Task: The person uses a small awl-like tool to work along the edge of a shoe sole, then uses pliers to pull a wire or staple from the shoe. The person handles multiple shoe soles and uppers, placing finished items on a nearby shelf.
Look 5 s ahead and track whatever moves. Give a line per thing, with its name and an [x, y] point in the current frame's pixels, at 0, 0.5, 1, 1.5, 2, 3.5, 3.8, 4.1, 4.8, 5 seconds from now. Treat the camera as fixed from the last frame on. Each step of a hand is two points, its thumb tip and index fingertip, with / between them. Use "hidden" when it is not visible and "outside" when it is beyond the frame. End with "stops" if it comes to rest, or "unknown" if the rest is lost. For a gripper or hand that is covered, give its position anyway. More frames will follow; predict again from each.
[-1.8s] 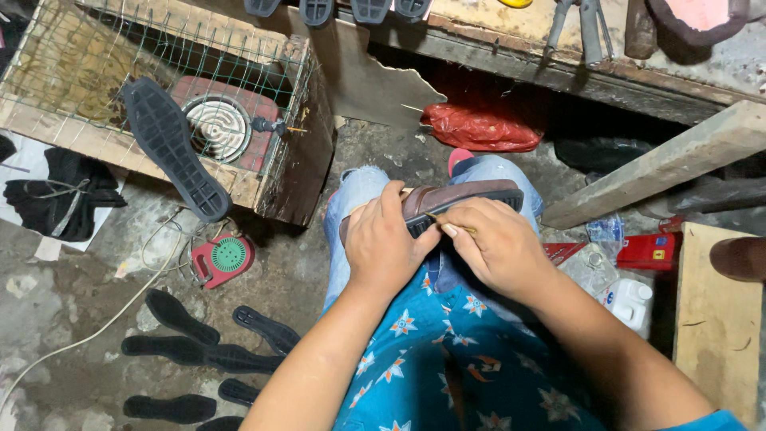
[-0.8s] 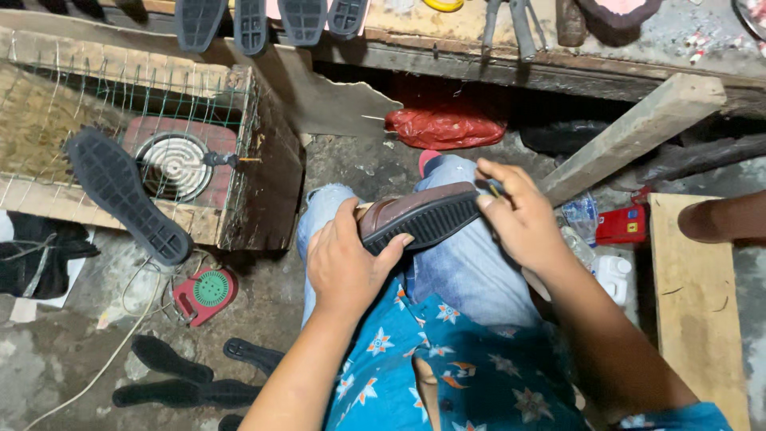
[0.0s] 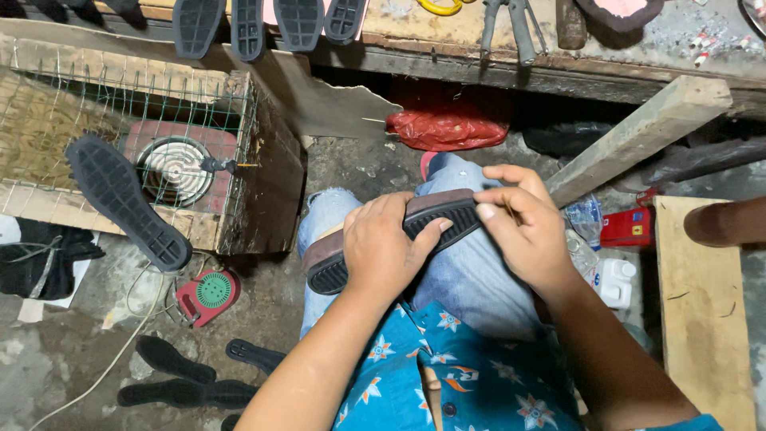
brown shoe on wooden last: [393, 227] [390, 228] [389, 227] [391, 227] [392, 228] [352, 226] [360, 229] stops
black ribbed rubber sole: [400, 243] [395, 244] [393, 245] [396, 246] [396, 248] [351, 242] [358, 244] stops
thin yellow awl-like stick: [478, 209] [451, 224] [482, 214] [499, 215] [509, 218] [486, 225] [439, 257] [431, 253] [443, 250] [446, 249]
left hand: [447, 226]/[411, 198] [437, 225]/[414, 203] [444, 224]/[413, 204] [444, 223]/[413, 205] [445, 225]/[412, 208] [401, 225]/[378, 205] [410, 229]/[382, 207] [405, 231]/[382, 208] [413, 232]/[385, 210] [414, 232]/[383, 208]
right hand: [486, 211]/[480, 197] [453, 231]/[444, 218] [482, 219]/[474, 210] [499, 219]/[491, 209] [514, 222]/[508, 216] [486, 217]/[463, 197] [434, 261]/[428, 241] [424, 254]/[419, 237] [435, 249]/[430, 235] [436, 247]/[432, 234]

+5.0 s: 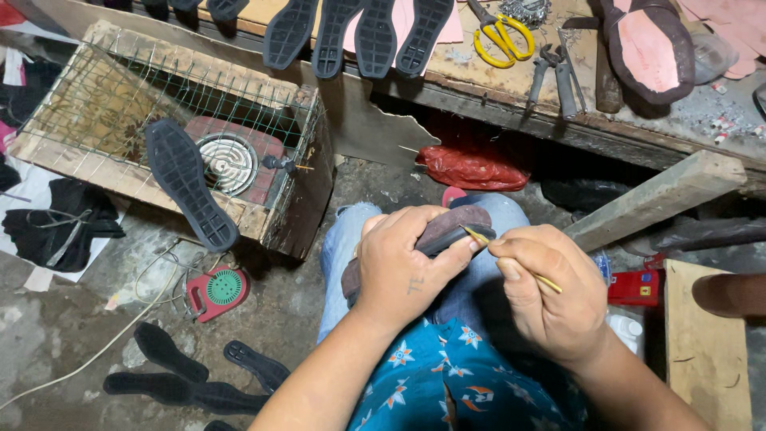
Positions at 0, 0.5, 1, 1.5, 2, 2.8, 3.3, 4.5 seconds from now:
brown shoe on wooden last: [429, 238] [425, 238] [419, 236] [335, 216] [302, 216] [214, 129] [310, 133] outside
black ribbed rubber sole: [436, 248] [430, 246] [423, 244] [356, 223] [363, 209] [407, 272] [478, 242] [478, 242]
thin yellow awl-like stick: [512, 260] [517, 259] [527, 268] [395, 249] [411, 253] [434, 260] hidden hidden
left hand: [476, 244]/[449, 220] [474, 242]/[452, 221] [462, 239]/[439, 219] [325, 171]/[329, 168] [291, 196]/[277, 162] [142, 95]/[134, 71] [240, 92]/[252, 68] [369, 194]/[359, 173]
right hand: [503, 258]/[502, 245] [507, 256]/[507, 243] [525, 262]/[520, 252] [378, 278]/[388, 218] [388, 267]/[386, 202] [455, 282]/[418, 244] [435, 226]/[422, 172] outside

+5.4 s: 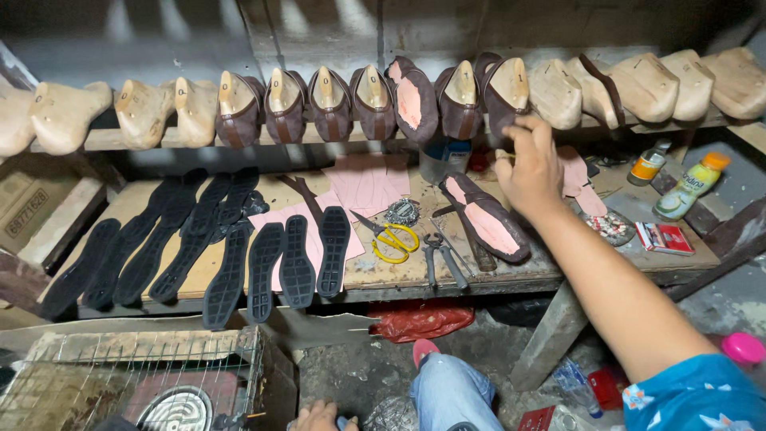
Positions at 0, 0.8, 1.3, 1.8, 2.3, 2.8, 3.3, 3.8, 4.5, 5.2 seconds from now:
brown shoe on wooden last: [412, 99] [409, 95] [410, 98] [425, 102] [371, 362] [364, 393] [250, 401] [237, 423] outside outside
left hand: [356, 419]/[335, 397] [354, 420]/[336, 403] [351, 418]/[336, 399] [353, 418]/[337, 405] [249, 394]/[287, 349] outside/[350, 405] outside/[290, 413] outside/[293, 418] outside outside
right hand: [501, 158]/[508, 132] [408, 114]/[407, 125] [405, 114]/[407, 127] [439, 139]/[424, 142] [447, 408]/[419, 407] [381, 304]/[370, 302] outside/[325, 381] outside/[307, 417] outside/[318, 427] outside/[328, 415]

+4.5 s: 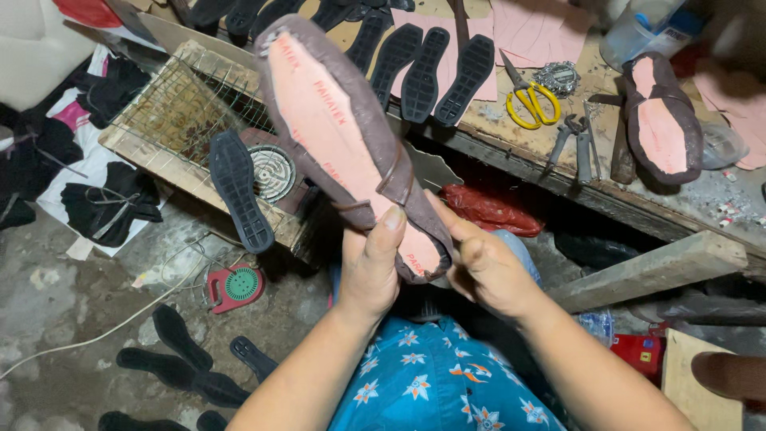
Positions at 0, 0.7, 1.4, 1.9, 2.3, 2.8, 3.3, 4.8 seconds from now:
black ribbed rubber sole: [425, 311] [425, 311] [439, 257] [291, 182] [268, 189] [262, 183] [258, 180] [274, 195]
thin yellow awl-like stick: hidden hidden [468, 250] [357, 209] [279, 180] [258, 199] [246, 204] [258, 211]
brown shoe on wooden last: [353, 150] [356, 279] [324, 289] [280, 323] [257, 320] [252, 321] [244, 325] [343, 301]
left hand: [391, 214]/[402, 184] [323, 259]/[379, 245] [306, 274]/[326, 235] [249, 299]/[282, 258] [213, 308]/[246, 265] [209, 313]/[241, 271] [203, 321]/[232, 276] [369, 278]/[360, 217]
right hand: [460, 251]/[424, 196] [465, 251]/[426, 199] [459, 287]/[452, 243] [283, 177]/[307, 178] [270, 179]/[276, 166] [265, 210]/[260, 199] [240, 218]/[247, 200] [569, 151]/[576, 147]

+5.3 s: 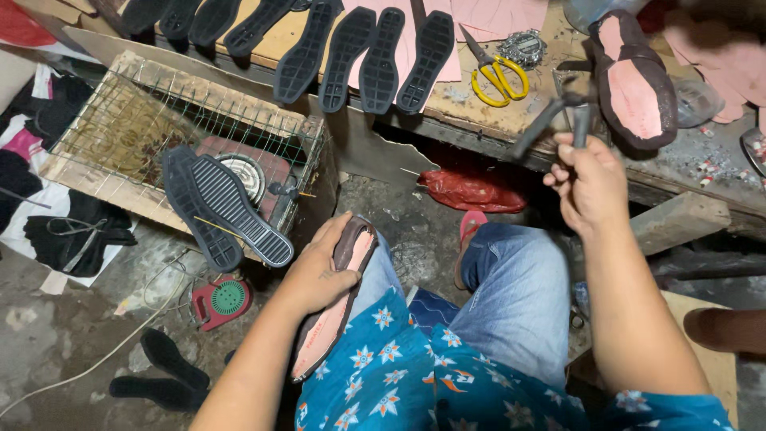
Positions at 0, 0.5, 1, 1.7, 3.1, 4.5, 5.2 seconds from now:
brown shoe on wooden last: [334, 297] [335, 297] [336, 303] [340, 278] [341, 281] [338, 299] [333, 304]
grey-handled pliers: [563, 122] [455, 228] [390, 261] [393, 255] [394, 249] stops
left hand: [353, 277]/[347, 213] [354, 279]/[342, 214] [353, 273]/[340, 220] [364, 275]/[352, 224] [368, 255]/[356, 217] [367, 242]/[366, 218] [359, 237]/[362, 224]
right hand: [565, 146]/[560, 137] [449, 236]/[437, 219] [384, 275]/[381, 251] [396, 268]/[406, 255] [411, 254]/[406, 243] [407, 246]/[407, 239] [396, 261]/[393, 243]

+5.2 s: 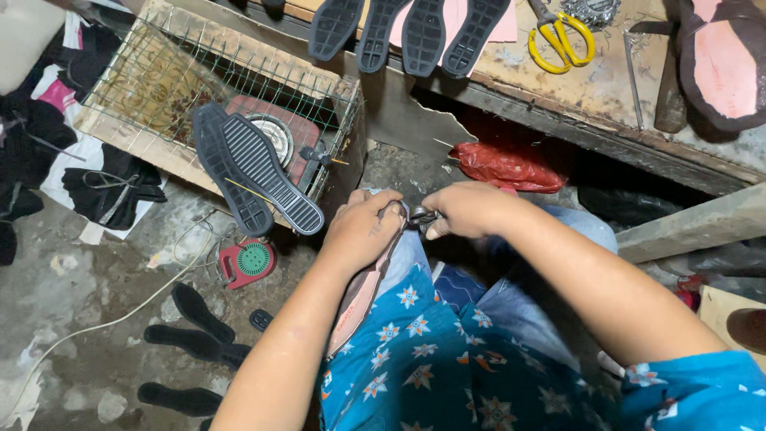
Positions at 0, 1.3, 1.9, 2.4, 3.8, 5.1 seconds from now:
brown shoe on wooden last: [365, 278] [357, 276] [356, 279] [360, 277] [365, 264] [372, 245]
grey-handled pliers: [433, 221] [427, 231] [438, 238] [615, 98] [603, 96] [603, 96]
left hand: [396, 211]/[399, 197] [385, 209]/[389, 197] [375, 209]/[388, 193] [399, 236]/[372, 191] [417, 252]/[404, 193] [410, 235]/[379, 181]
right hand: [431, 238]/[428, 219] [412, 244]/[415, 239] [424, 242]/[420, 242] [593, 108]/[612, 108] [429, 211]/[421, 190] [412, 204]/[395, 181]

